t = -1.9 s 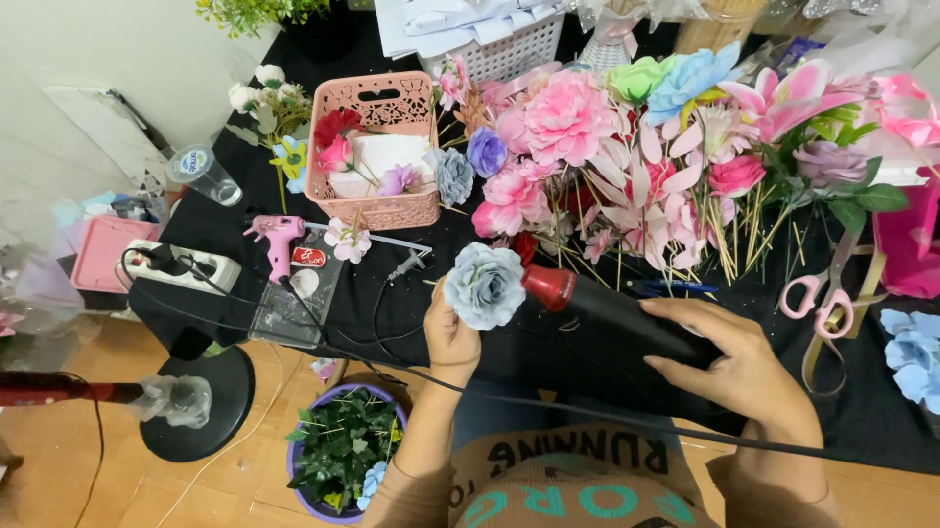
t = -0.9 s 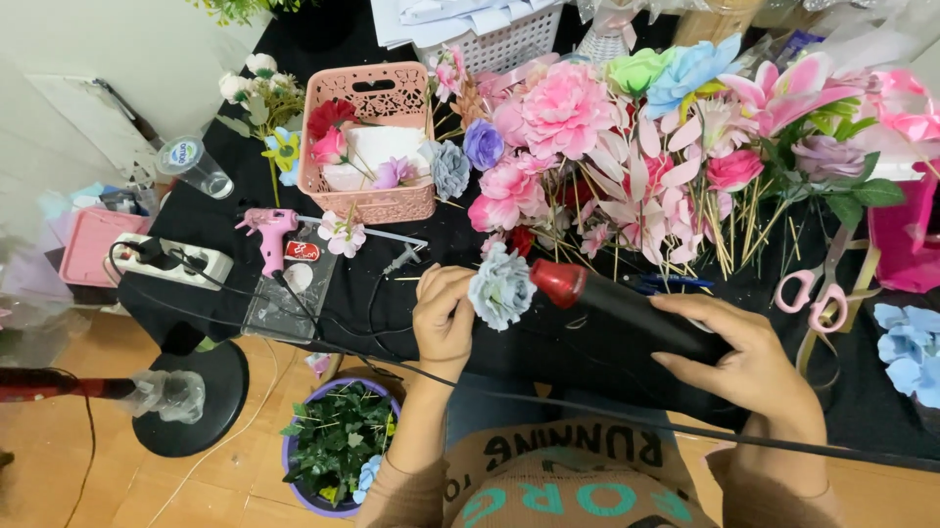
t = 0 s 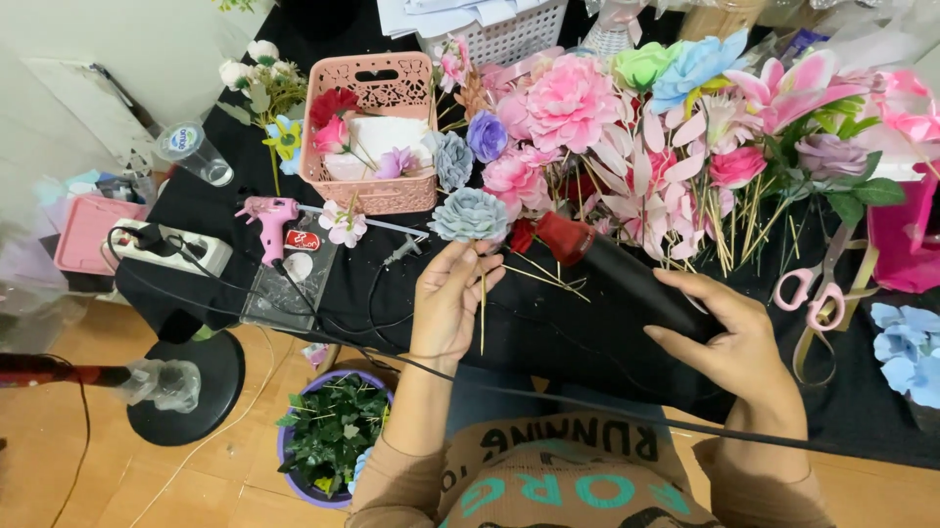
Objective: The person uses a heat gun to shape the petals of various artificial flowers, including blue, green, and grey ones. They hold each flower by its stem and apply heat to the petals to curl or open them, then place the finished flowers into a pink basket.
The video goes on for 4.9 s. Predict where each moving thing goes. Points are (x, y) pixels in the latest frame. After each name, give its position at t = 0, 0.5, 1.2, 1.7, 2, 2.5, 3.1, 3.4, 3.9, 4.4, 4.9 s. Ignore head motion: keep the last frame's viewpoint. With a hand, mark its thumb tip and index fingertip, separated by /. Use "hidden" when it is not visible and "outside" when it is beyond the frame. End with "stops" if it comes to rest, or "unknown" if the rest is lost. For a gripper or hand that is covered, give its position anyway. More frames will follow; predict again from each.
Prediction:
grey-blue artificial rose on a stick: (470, 217) (461, 228) (484, 262) (502, 265) (494, 269) (505, 284) (497, 276) (512, 285) (498, 273) (489, 271) (494, 277)
black heat gun with red nozzle: (629, 282) (611, 300) (610, 303) (591, 329) (617, 308) (608, 299) (624, 304) (615, 298) (627, 285) (621, 300) (611, 298)
left hand: (471, 256)/(475, 240) (466, 260)/(468, 252) (471, 275)/(470, 264) (478, 277)/(488, 273) (473, 279)/(485, 272) (483, 291)/(499, 277) (480, 287)/(491, 277) (491, 285)/(503, 280) (478, 279)/(487, 273) (470, 278)/(478, 275) (477, 284)/(489, 278)
right hand: (650, 331)/(660, 276) (638, 345)/(638, 292) (638, 350)/(641, 297) (622, 366)/(612, 315) (647, 349)/(642, 298) (633, 344)/(631, 291) (653, 345)/(651, 291) (641, 340)/(641, 286) (652, 333)/(656, 279) (648, 342)/(649, 288) (637, 340)/(635, 288)

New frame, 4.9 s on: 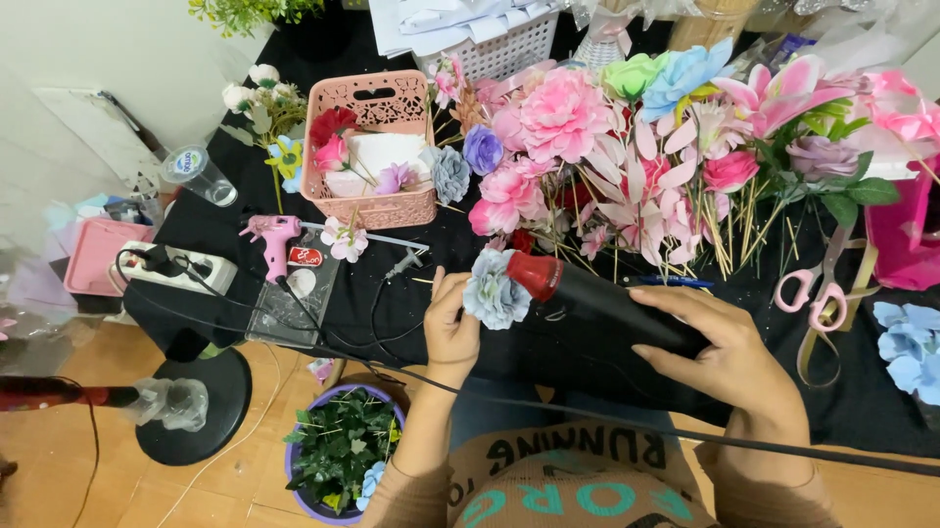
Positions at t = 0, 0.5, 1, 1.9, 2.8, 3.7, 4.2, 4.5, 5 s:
black heat gun with red nozzle: (611, 307) (623, 314) (617, 328) (625, 308) (617, 326) (588, 324) (622, 317) (618, 324) (614, 336)
left hand: (479, 296)/(490, 290) (474, 285)/(486, 288) (477, 290)/(489, 285) (479, 288)/(488, 281) (476, 287)/(485, 281) (483, 294)/(499, 303) (484, 288)/(484, 271) (484, 285)/(485, 274) (484, 283)/(474, 257)
right hand: (639, 348)/(635, 296) (655, 355)/(650, 303) (653, 367)/(638, 314) (659, 351)/(651, 295) (654, 362)/(642, 310) (628, 363)/(612, 308) (661, 360)/(647, 304) (658, 365)/(643, 308) (656, 373)/(634, 321)

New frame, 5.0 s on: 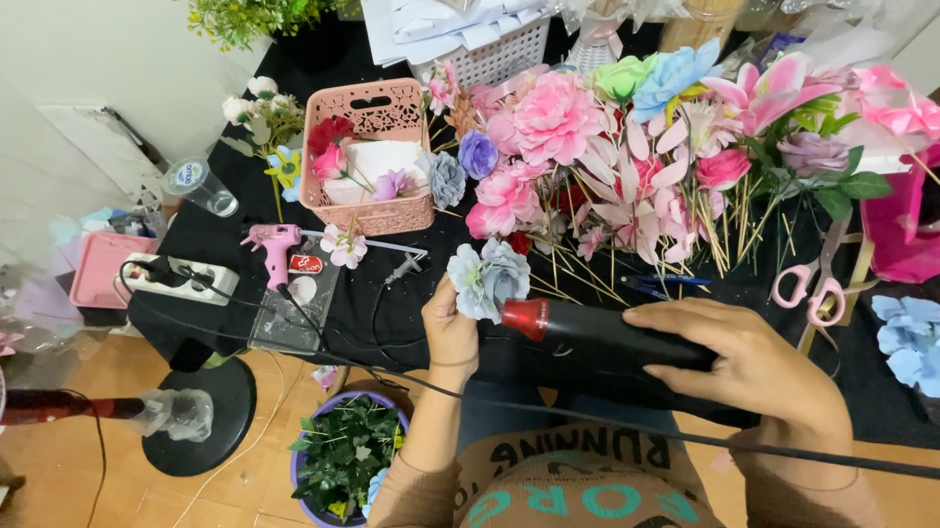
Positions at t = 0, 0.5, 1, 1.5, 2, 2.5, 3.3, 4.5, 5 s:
grey-blue artificial rose on a stick: (489, 280) (488, 282) (499, 288) (487, 266) (475, 243) (486, 252) (494, 272) (497, 285) (496, 289)
black heat gun with red nozzle: (609, 334) (616, 304) (606, 298) (628, 288) (613, 308) (594, 304) (613, 302) (624, 308) (613, 325)
left hand: (481, 286)/(471, 261) (478, 290)/(482, 277) (495, 295)/(502, 286) (477, 282)/(476, 260) (474, 272)/(457, 257) (488, 277)/(470, 260) (487, 284)/(483, 271) (481, 289)/(488, 299) (488, 296)/(489, 283)
right hand: (653, 370)/(630, 319) (659, 346)/(643, 287) (645, 340)/(630, 284) (666, 334)/(654, 276) (652, 347)/(640, 295) (629, 343)/(617, 292) (640, 344)/(638, 296) (655, 352)/(652, 301) (637, 365)/(625, 317)

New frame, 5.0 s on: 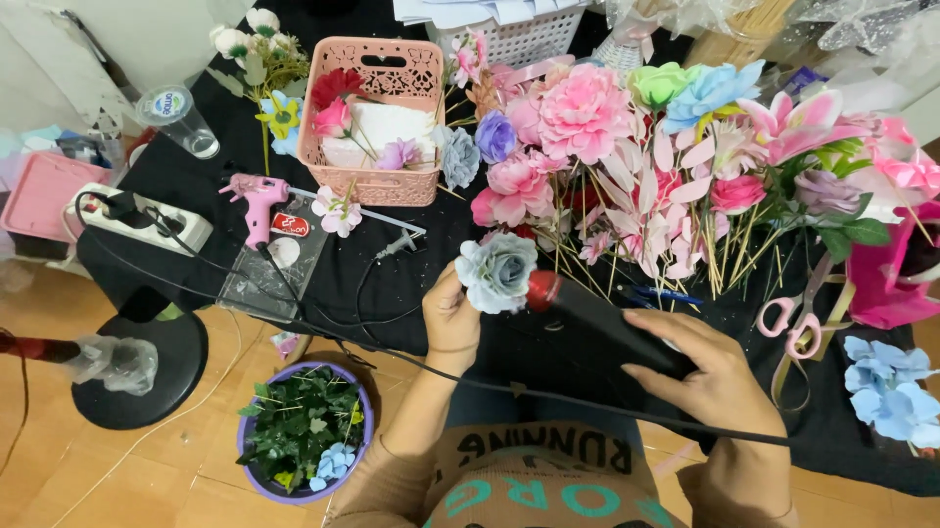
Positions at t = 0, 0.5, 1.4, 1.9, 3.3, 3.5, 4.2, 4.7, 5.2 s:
black heat gun with red nozzle: (613, 326) (606, 345) (620, 321) (625, 345) (643, 294) (631, 302) (620, 327) (615, 331) (613, 330)
left hand: (488, 278)/(489, 265) (484, 283)/(489, 269) (492, 289)/(480, 257) (501, 295)/(497, 269) (483, 294)/(494, 294) (487, 296)/(478, 319) (490, 301)/(496, 285) (490, 310)/(489, 278) (489, 314)/(490, 286)
right hand: (629, 368)/(627, 319) (636, 385)/(632, 337) (644, 368)/(651, 318) (640, 395)/(651, 344) (680, 345)/(674, 289) (670, 349)/(657, 294) (651, 369)/(646, 322) (648, 373)/(640, 327) (646, 374)/(639, 327)

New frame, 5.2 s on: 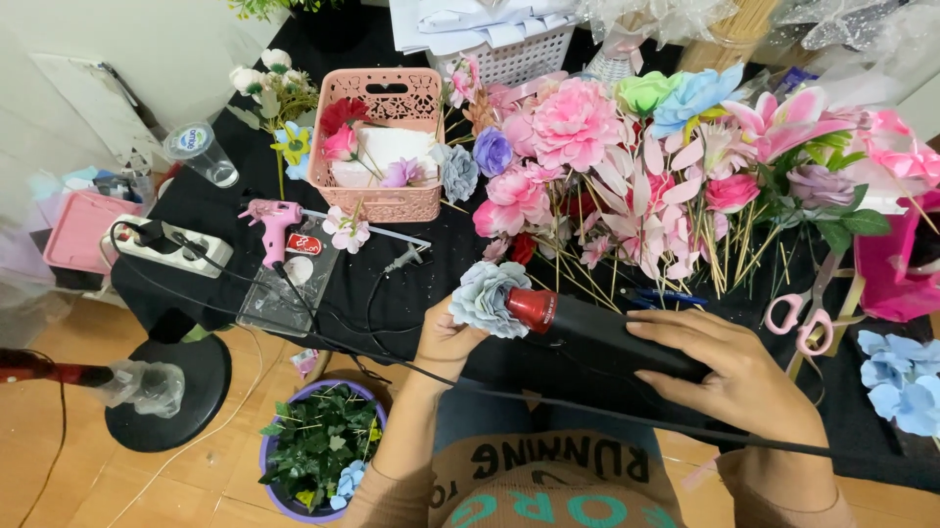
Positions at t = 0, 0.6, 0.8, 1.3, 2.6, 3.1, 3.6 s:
left hand: (490, 325)/(491, 298) (485, 306)/(494, 292) (482, 300)/(485, 282) (480, 298)/(488, 283) (482, 297)/(471, 279) (483, 298)/(476, 284) (480, 293)/(485, 285)

